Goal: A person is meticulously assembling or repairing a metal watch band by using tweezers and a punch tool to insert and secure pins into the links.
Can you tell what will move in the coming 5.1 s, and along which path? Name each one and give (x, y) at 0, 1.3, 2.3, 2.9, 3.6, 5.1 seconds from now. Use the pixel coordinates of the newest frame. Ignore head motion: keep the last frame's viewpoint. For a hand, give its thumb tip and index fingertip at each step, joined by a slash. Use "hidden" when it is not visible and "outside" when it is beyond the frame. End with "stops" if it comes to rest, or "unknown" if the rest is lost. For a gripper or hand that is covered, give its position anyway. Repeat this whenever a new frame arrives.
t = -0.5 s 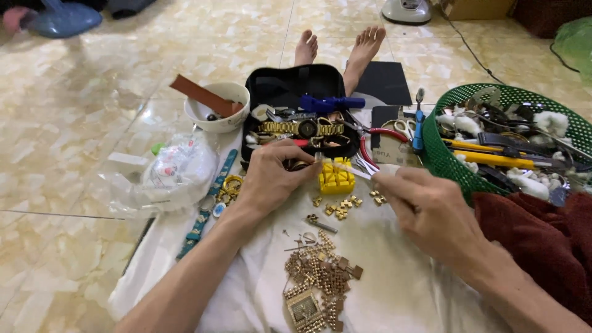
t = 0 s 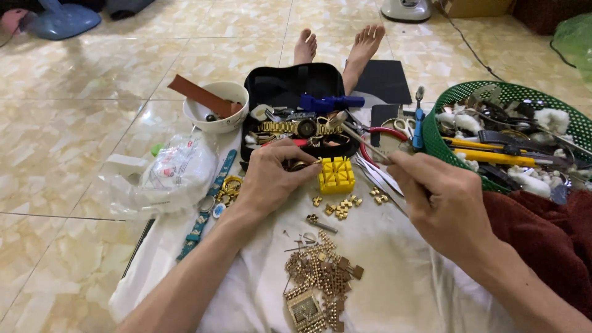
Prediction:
small metal hammer: (372, 149) (368, 155) (361, 178) (365, 160) (365, 162) (390, 161)
right hand: (391, 175)/(385, 155) (397, 182)/(381, 168) (379, 197)/(362, 194) (382, 188)/(375, 166) (380, 188)/(372, 174) (401, 173)/(394, 155)

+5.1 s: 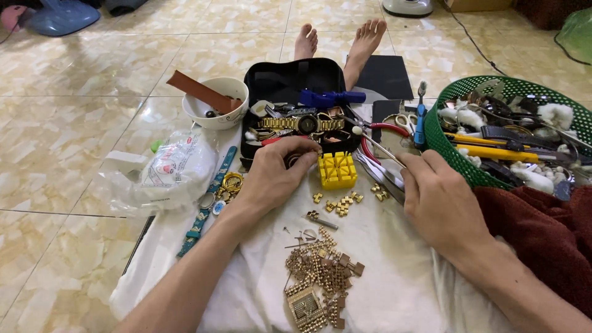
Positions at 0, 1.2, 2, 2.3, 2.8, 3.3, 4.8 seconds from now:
small metal hammer: (392, 157) (402, 170) stops
small gold watch with black dial: (295, 159) (300, 150) (293, 158) (285, 154) (284, 145) (285, 147) (301, 149)
yellow watch band holder block: (338, 171) (338, 171) (338, 171) (330, 173) (326, 167) (332, 160) (309, 171)
left hand: (315, 157)/(320, 147) (291, 141)/(292, 127) (313, 162)/(312, 157) (291, 152)/(296, 153) (286, 139)/(292, 135) (288, 138)/(291, 136) (309, 144)/(313, 142)
right hand: (403, 169)/(396, 151) (310, 166)/(312, 155) (319, 160)/(312, 164) (311, 178)/(308, 170) (308, 176)/(306, 167) (294, 190)/(289, 183) (351, 201)/(340, 190)

